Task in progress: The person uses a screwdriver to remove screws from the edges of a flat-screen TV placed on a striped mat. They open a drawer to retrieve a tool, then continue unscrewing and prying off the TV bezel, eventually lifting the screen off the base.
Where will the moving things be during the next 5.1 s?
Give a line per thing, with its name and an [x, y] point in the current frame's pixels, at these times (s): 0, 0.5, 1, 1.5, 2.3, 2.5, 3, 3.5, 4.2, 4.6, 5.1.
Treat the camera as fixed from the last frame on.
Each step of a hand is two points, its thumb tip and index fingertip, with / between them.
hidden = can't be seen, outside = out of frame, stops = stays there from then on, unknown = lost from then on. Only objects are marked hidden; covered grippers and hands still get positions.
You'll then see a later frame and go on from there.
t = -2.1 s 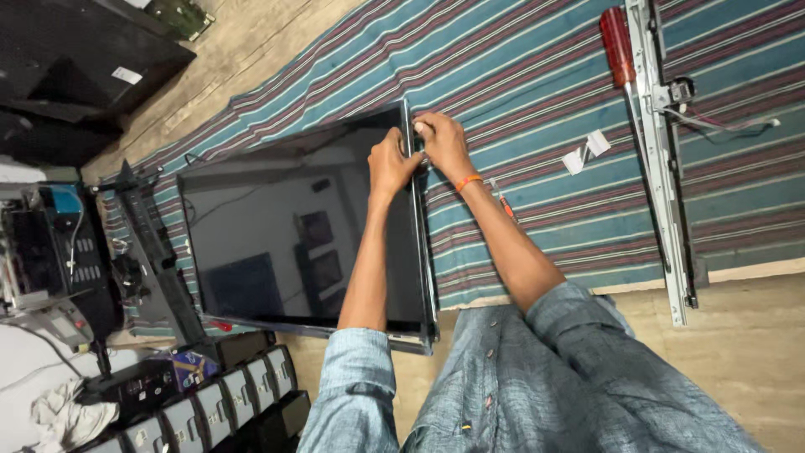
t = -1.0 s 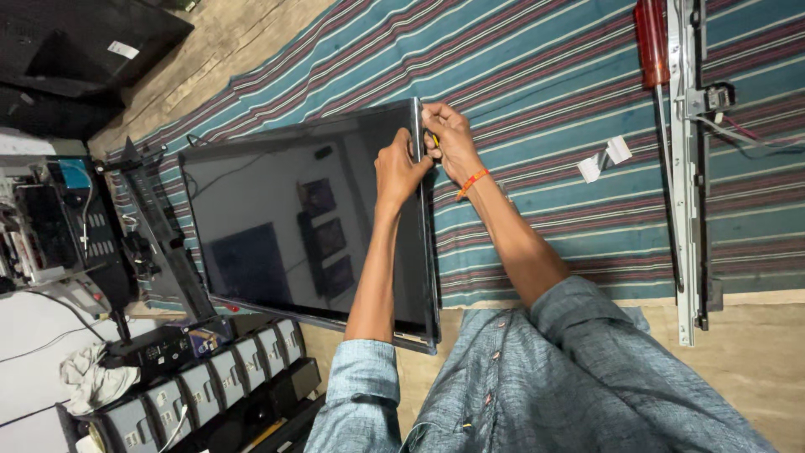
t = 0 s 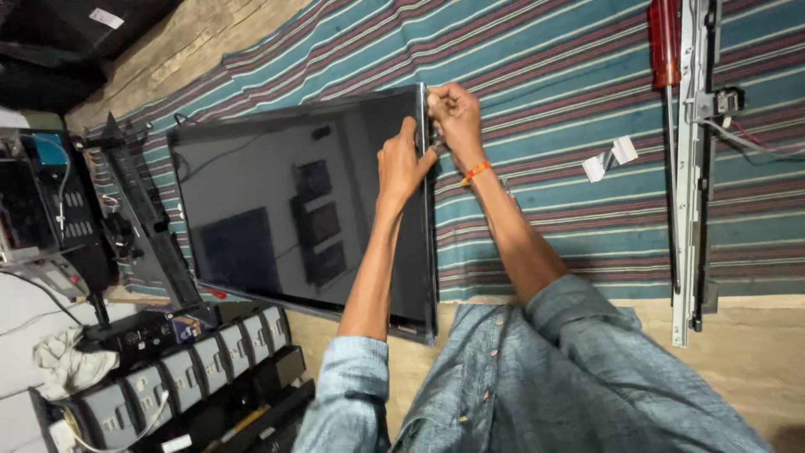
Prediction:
black flat-screen TV: [302, 210] [273, 232] [270, 241] [273, 246] [278, 238] [279, 236] [281, 234] [280, 230] [283, 229] stops
small yellow-handled pry tool: [436, 123] [450, 144] [483, 268] [492, 276] [476, 271] stops
left hand: [431, 145]/[413, 131] [431, 205]/[415, 191] [433, 308]/[431, 298] [437, 272]/[443, 243] [447, 281]/[448, 256] [447, 282]/[446, 255] [447, 282]/[449, 254] [450, 284]/[462, 260] stops
right hand: [428, 93]/[426, 93] [449, 140]/[447, 140] [473, 259]/[468, 259] [469, 261]/[463, 264] [467, 260]/[464, 265] [469, 269]/[464, 274] [470, 268]/[465, 271] [467, 270]/[466, 273] [477, 274]/[473, 279] [476, 278]/[471, 279] [477, 272]/[477, 271]

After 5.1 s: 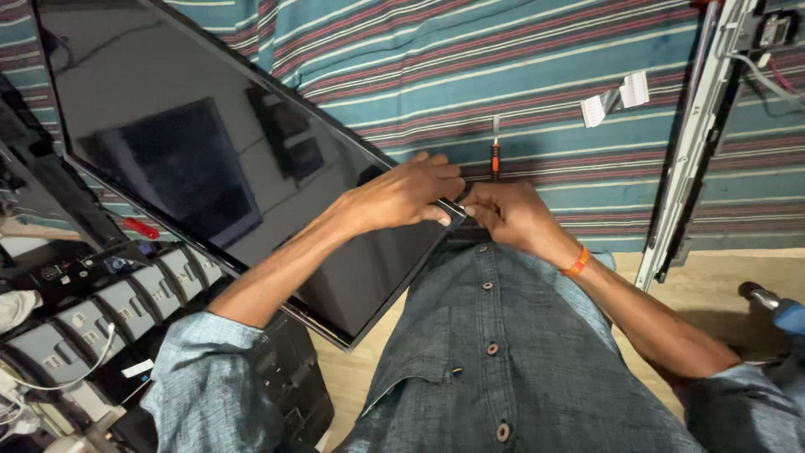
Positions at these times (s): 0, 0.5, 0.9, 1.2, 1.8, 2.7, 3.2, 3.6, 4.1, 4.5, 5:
black flat-screen TV: [233, 164] [247, 189] [257, 206] [267, 221] [298, 262] [264, 235] [321, 169] [328, 172] [347, 118] [335, 99] [367, 167]
small yellow-handled pry tool: [468, 210] [470, 205] [472, 229] [459, 229] [464, 228] [489, 209] hidden hidden hidden hidden hidden
left hand: [448, 228]/[453, 196] [451, 219]/[441, 214] [449, 224]/[436, 211] [442, 227]/[428, 217] [462, 241]/[439, 227] [449, 250]/[434, 239] [310, 266]/[317, 270] [297, 248]/[301, 250] [302, 170]/[300, 174] [243, 142]/[244, 151] [498, 285]/[472, 272]
right hand: [472, 207]/[471, 205] [467, 194]/[457, 192] [460, 205]/[455, 200] [454, 208]/[449, 201] [464, 215]/[465, 208] [478, 164]/[473, 155] [374, 47]/[385, 55] [362, 71]/[377, 76] [358, 69]/[367, 81] [408, 25]/[426, 57] [528, 45]/[517, 60]

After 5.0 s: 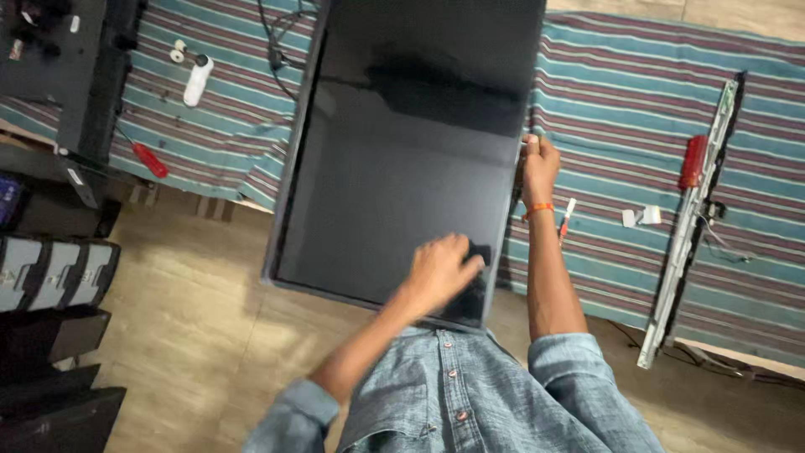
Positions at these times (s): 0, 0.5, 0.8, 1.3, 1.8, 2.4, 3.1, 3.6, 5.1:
black flat-screen TV: [405, 151] [424, 173] [431, 193] [435, 200] [434, 206] [435, 201] [439, 205] [442, 200] [436, 180]
small yellow-handled pry tool: hidden [506, 284] [499, 300] [495, 307] [496, 296] [496, 310] [498, 306] [504, 294] hidden
left hand: [484, 261]/[461, 252] [496, 302]/[481, 295] [502, 308]/[481, 302] [502, 310]/[483, 303] [502, 308]/[486, 303] [510, 310]/[489, 304] [510, 314]/[494, 305] [505, 312]/[489, 305] [501, 301]/[477, 292]
right hand: [533, 135]/[521, 144] [518, 281]/[510, 272] [502, 287]/[493, 280] [496, 289]/[491, 282] [500, 283]/[500, 282] [494, 298]/[487, 285] [505, 276]/[500, 270] [510, 275]/[508, 275] [485, 275]/[486, 269]

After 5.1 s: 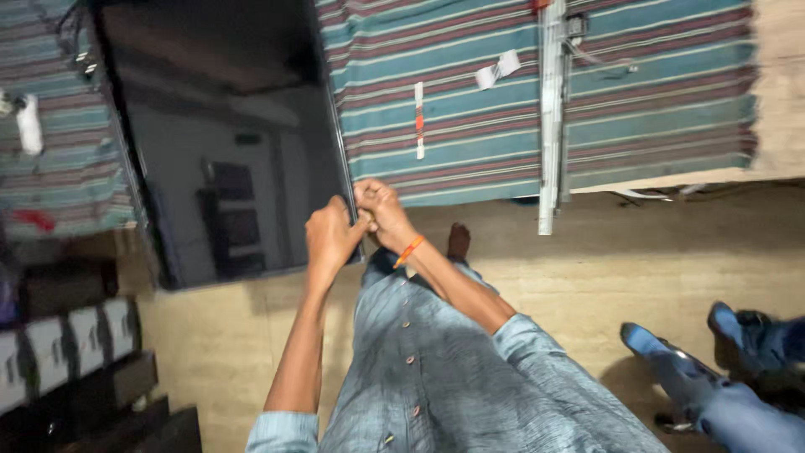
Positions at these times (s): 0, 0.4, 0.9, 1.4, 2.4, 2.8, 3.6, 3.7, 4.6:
black flat-screen TV: [224, 132] [257, 61] [268, 28] [212, 66] [243, 142] [250, 149] [236, 122] [240, 117] [246, 91]
small yellow-handled pry tool: hidden hidden [367, 170] [368, 173] [369, 179] [367, 174] [355, 140] [364, 141] [361, 112]
left hand: [367, 217]/[342, 219] [372, 200]/[349, 204] [368, 155]/[339, 151] [353, 170]/[330, 164] [372, 188]/[342, 178] [368, 188]/[344, 180] [363, 180]/[338, 172] [363, 165]/[341, 157] [363, 131]/[343, 123]
right hand: [358, 198]/[357, 192] [366, 160]/[364, 163] [369, 149]/[363, 156] [372, 166]/[363, 161] [357, 156]/[350, 155] [357, 152]/[355, 153] [345, 110]/[338, 106] [352, 114]/[345, 114] [351, 84]/[349, 88]

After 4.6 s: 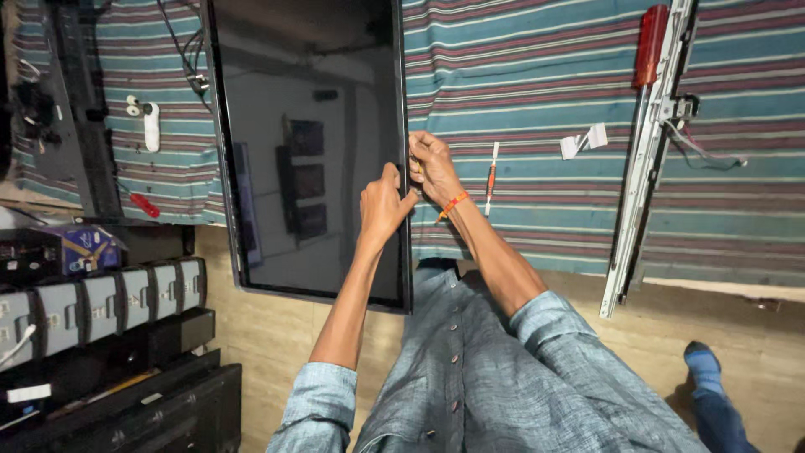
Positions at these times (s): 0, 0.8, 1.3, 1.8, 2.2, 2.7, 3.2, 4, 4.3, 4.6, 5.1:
black flat-screen TV: [311, 141] [311, 139] [315, 122] [320, 119] [322, 119] [315, 106] [311, 99] [314, 82] stops
small yellow-handled pry tool: [416, 166] [426, 145] [419, 113] [417, 109] [418, 104] [419, 94] [415, 61] [415, 49] [414, 53] [409, 48] [411, 55]
left hand: [415, 189]/[396, 179] [414, 144]/[396, 137] [413, 132]/[391, 129] [418, 126]/[397, 122] [418, 129]/[399, 118] [418, 125]/[397, 120] [411, 69]/[391, 60] [409, 65]/[390, 58] [410, 71]/[390, 58] [411, 75]/[390, 61] [410, 71]/[389, 65]
right hand: [411, 138]/[408, 142] [422, 110]/[419, 113] [413, 84]/[408, 89] [414, 78]/[410, 83] [413, 78]/[414, 80] [422, 73]/[423, 83] [417, 32]/[411, 38] [407, 17]/[402, 19] stops

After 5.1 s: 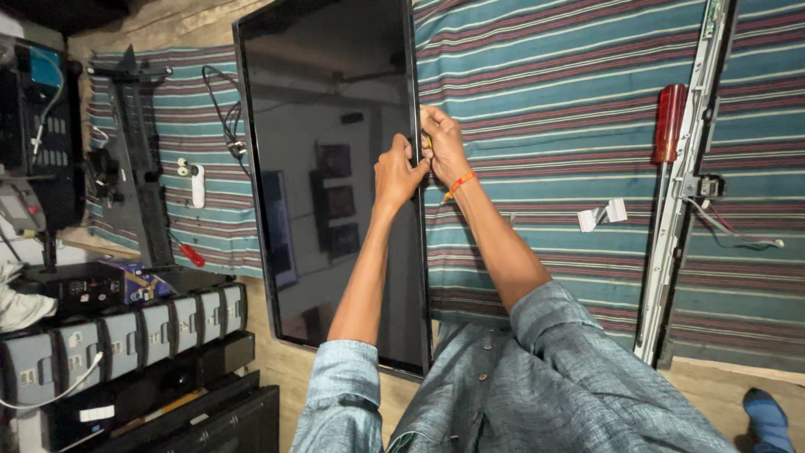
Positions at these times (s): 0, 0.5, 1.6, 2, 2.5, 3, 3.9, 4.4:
black flat-screen TV: [333, 179] [335, 179] [334, 176] [334, 180] [335, 182] [336, 180] [330, 173] [331, 161]
small yellow-handled pry tool: [428, 142] [426, 141] [438, 168] [439, 169] [433, 173] [427, 148] [431, 120] [424, 115]
left hand: [426, 161]/[406, 156] [429, 163]/[408, 157] [430, 166]/[406, 160] [426, 186]/[404, 189] [428, 185]/[406, 189] [427, 184]/[407, 188] [422, 128]/[395, 134] [422, 122]/[399, 125]
right hand: [421, 115]/[416, 114] [426, 121]/[420, 112] [434, 141]/[430, 137] [432, 144]/[426, 140] [427, 146]/[421, 139] [426, 128]/[428, 129] [424, 90]/[416, 86] [416, 89]/[409, 87]

